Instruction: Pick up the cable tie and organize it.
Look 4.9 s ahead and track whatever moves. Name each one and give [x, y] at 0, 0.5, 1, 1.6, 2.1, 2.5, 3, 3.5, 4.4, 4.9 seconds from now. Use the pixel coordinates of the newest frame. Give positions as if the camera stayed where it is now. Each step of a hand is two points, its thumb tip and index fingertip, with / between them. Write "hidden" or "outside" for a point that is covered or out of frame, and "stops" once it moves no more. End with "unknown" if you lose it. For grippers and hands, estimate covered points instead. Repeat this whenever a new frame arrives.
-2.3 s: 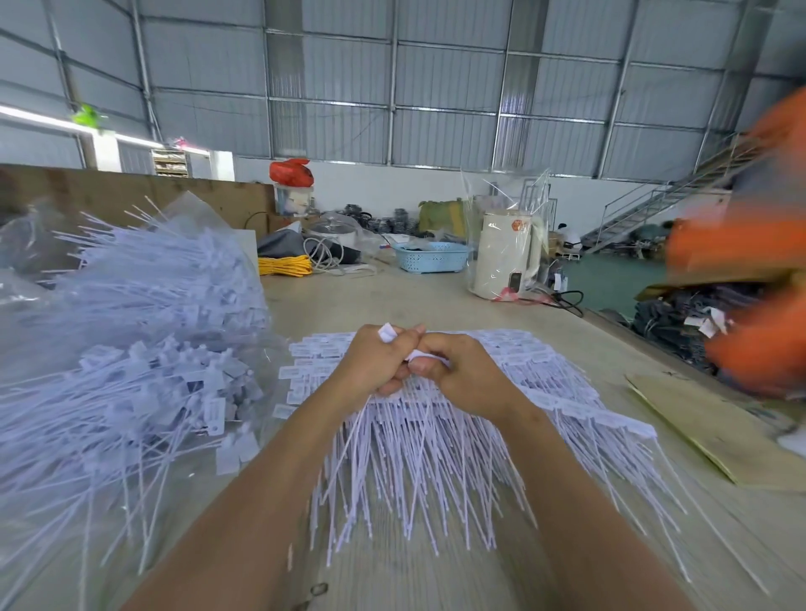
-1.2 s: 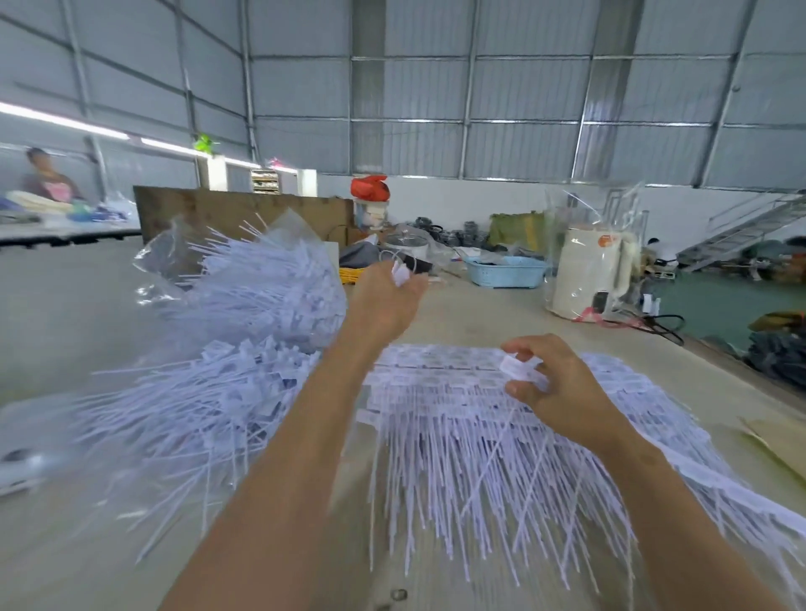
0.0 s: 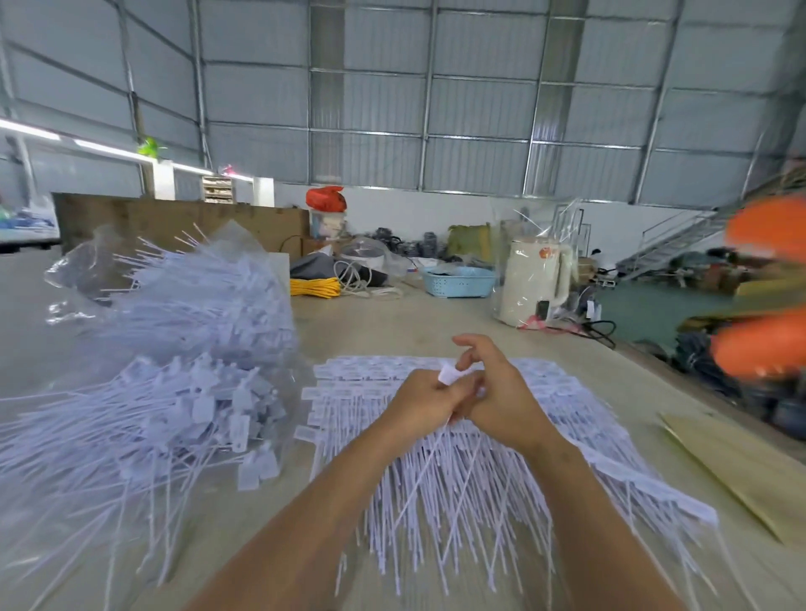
strip of white cable ties: [579, 454] [585, 463] [549, 422] [578, 446] [575, 441] [575, 436] [564, 435] [569, 435] [524, 424] [535, 400]
small bunch of white cable ties: hidden [416, 376] [400, 393] [441, 397] [418, 387] [382, 355] [172, 408] hidden hidden hidden
small bunch of white cable ties: hidden hidden hidden hidden hidden hidden hidden hidden [420, 395] [405, 388]
left hand: [478, 374]/[476, 412] [432, 353]/[443, 384] [437, 374]/[416, 397] [472, 361]/[470, 396] [443, 363]/[435, 398] [419, 290]/[413, 335] [239, 371]/[209, 362] [391, 339]/[376, 355] [439, 362]/[438, 385] [434, 366]/[424, 395]
right hand: [453, 398]/[448, 340] [439, 386]/[454, 402] [430, 403]/[429, 408] [443, 400]/[441, 364] [446, 397]/[460, 417] [470, 376]/[483, 402] [456, 381]/[476, 402] [463, 401]/[456, 384] [448, 392]/[447, 400] [455, 383]/[441, 382]

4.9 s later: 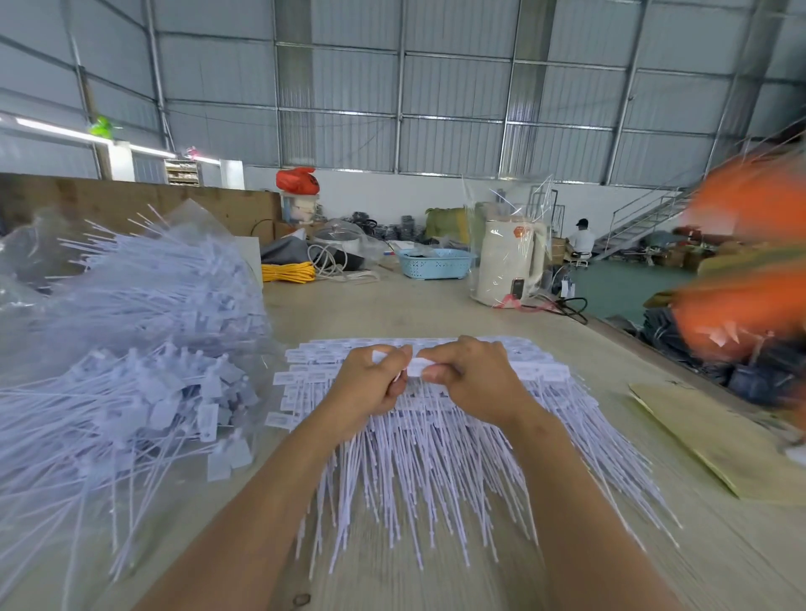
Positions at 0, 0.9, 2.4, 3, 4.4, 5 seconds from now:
strip of white cable ties: [510, 374] [471, 380] [496, 385] [472, 379] [457, 393] [435, 361]
small bunch of white cable ties: [380, 368] [394, 364] [111, 406] hidden hidden hidden
left hand: [409, 345]/[399, 374] [419, 335]/[418, 359] [186, 363]/[147, 359] [360, 316]/[323, 302] [413, 354]/[399, 372] [384, 332]/[403, 352]
right hand: [431, 361]/[417, 361] [418, 367]/[411, 327] [430, 364]/[437, 369] [420, 361]/[422, 361] [415, 380]/[418, 389] [402, 356]/[409, 350]

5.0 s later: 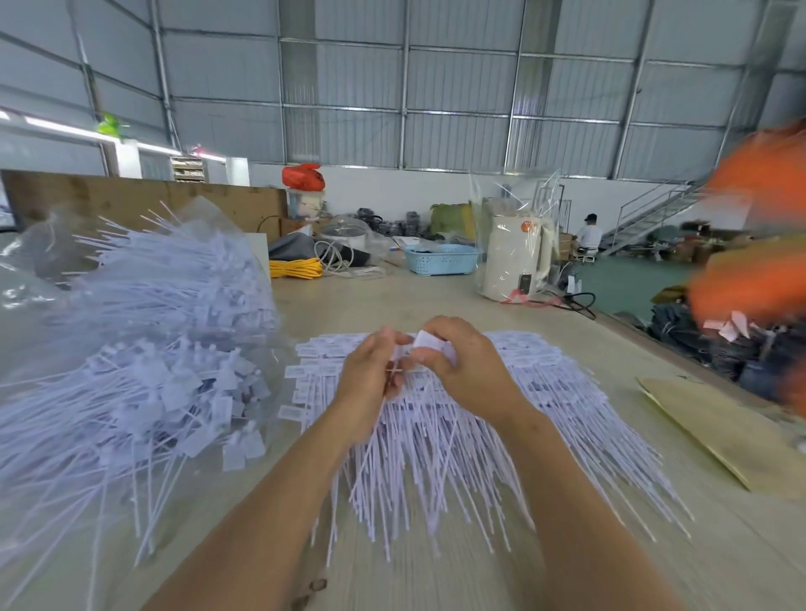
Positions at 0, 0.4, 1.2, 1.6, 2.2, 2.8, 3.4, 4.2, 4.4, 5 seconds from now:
strip of white cable ties: [443, 353] [441, 363] [445, 375] [497, 355] [478, 352] [459, 337] [437, 350] [457, 349] [419, 346] [404, 347]
small bunch of white cable ties: [394, 363] [395, 356] [399, 351] [311, 339] hidden hidden hidden hidden hidden hidden
left hand: [393, 324]/[411, 344] [415, 335]/[420, 348] [430, 335]/[420, 350] [359, 289]/[348, 306] [181, 360]/[159, 335] [456, 320]/[445, 328] [424, 330]/[431, 349] [400, 318]/[401, 335] [384, 316]/[419, 331] [418, 357]/[428, 359]
right hand: [411, 348]/[418, 342] [414, 367]/[428, 383] [431, 354]/[429, 372] [478, 324]/[471, 347] [460, 326]/[459, 344] [445, 346]/[430, 320] [436, 343]/[435, 363] [446, 334]/[456, 359] [423, 325]/[417, 339] [419, 322]/[401, 311]

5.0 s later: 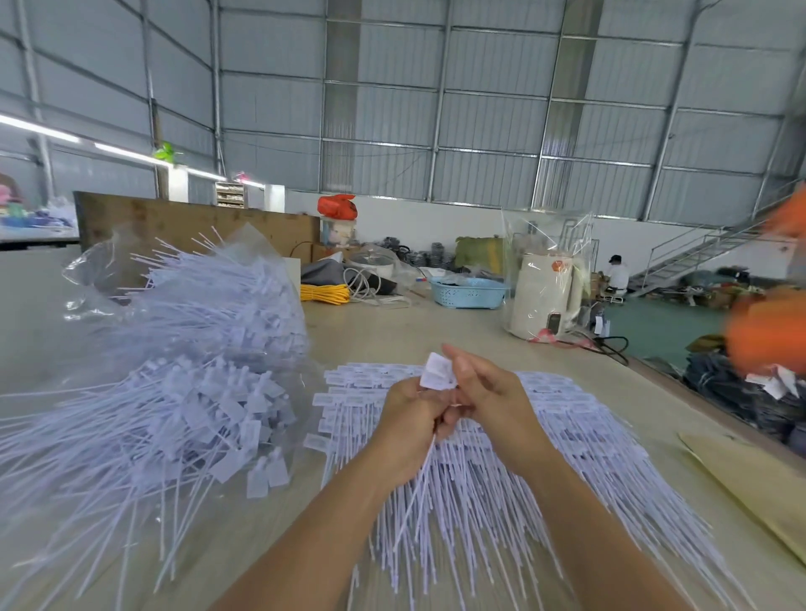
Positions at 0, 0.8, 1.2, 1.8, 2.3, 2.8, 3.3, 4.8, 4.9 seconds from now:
strip of white cable ties: hidden [445, 407] [445, 407] [438, 398] [502, 408] [501, 400] [500, 402] [514, 405] [515, 405]
left hand: [450, 395]/[461, 399] [172, 381]/[184, 366] [336, 381]/[346, 378] [353, 368]/[337, 358] [401, 350]/[403, 352] [395, 353]/[403, 369] [413, 353]/[413, 377] [403, 345]/[423, 369] [400, 343]/[416, 370]
right hand: [454, 360]/[436, 348] [471, 378]/[463, 381] [467, 380]/[460, 382] [451, 375]/[445, 375] [441, 372]/[431, 348] [431, 382]/[432, 396] [412, 380]/[411, 390] [415, 381]/[425, 385] [425, 378]/[424, 389]

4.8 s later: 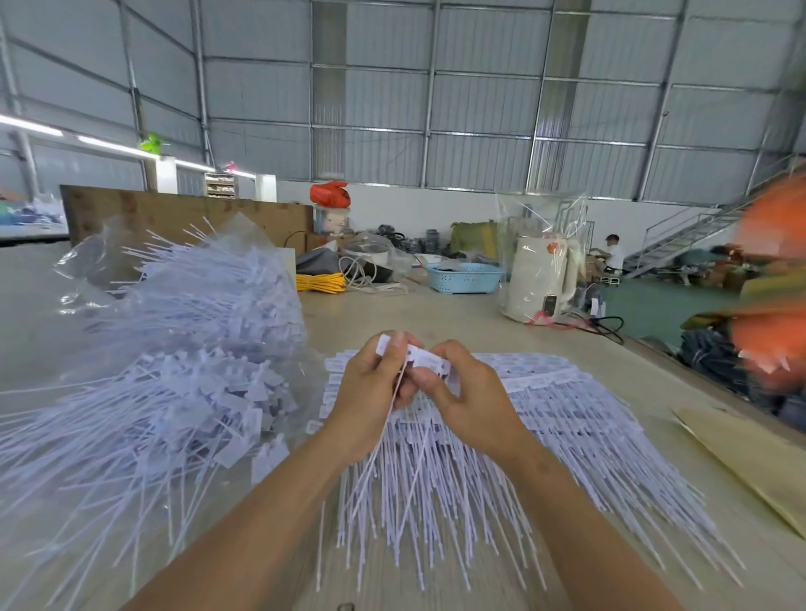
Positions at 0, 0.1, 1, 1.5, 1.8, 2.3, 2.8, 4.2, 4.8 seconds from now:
strip of white cable ties: [510, 384] [512, 384] [539, 377] [539, 382] [545, 380] [545, 380] [542, 382] [532, 377] [546, 387]
small bunch of white cable ties: [393, 372] [389, 372] [249, 280] hidden hidden hidden hidden hidden hidden
clear plastic bag: [170, 388] [170, 388] [170, 388] [170, 388] [156, 360] [152, 341] [159, 351] [187, 336] [187, 336]
left hand: [400, 330]/[420, 353] [396, 328]/[413, 354] [278, 261]/[268, 279] [217, 393]/[192, 325] [201, 344]/[179, 298] [154, 321]/[137, 323] [208, 320]/[222, 298] [423, 345]/[431, 346] [428, 339]/[418, 374]
right hand: [413, 365]/[423, 368] [422, 361]/[422, 373] [456, 365]/[449, 365] [456, 369]/[451, 367] [456, 365]/[451, 366] [459, 373]/[451, 367] [455, 373]/[445, 368] [453, 359]/[458, 356] [443, 370]/[435, 370]

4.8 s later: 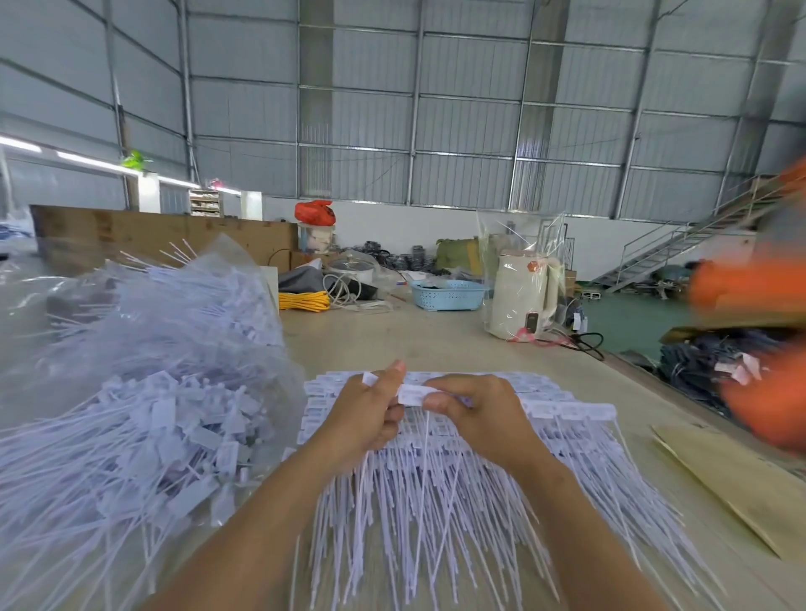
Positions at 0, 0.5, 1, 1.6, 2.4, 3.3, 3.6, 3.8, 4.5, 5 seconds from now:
strip of white cable ties: [523, 409] [514, 431] [509, 434] [552, 430] [551, 425] [539, 433] [521, 433] [521, 433] [512, 418] [494, 433]
small bunch of white cable ties: [370, 388] [392, 398] [373, 397] [281, 293] hidden hidden hidden hidden hidden hidden
left hand: [407, 361]/[396, 398] [413, 361]/[430, 395] [400, 357]/[402, 396] [316, 235]/[315, 266] [251, 414]/[238, 324] [434, 377]/[444, 372] [418, 371]/[440, 384] [420, 371]/[424, 404] [398, 356]/[435, 388] [410, 363]/[417, 390]
right hand: [422, 393]/[414, 393] [426, 388]/[407, 381] [419, 397]/[429, 424] [459, 385]/[463, 409] [458, 383]/[459, 400] [447, 390]/[452, 393] [445, 397]/[451, 405] [435, 402]/[439, 410] [439, 388]/[421, 368] [420, 402]/[431, 420]

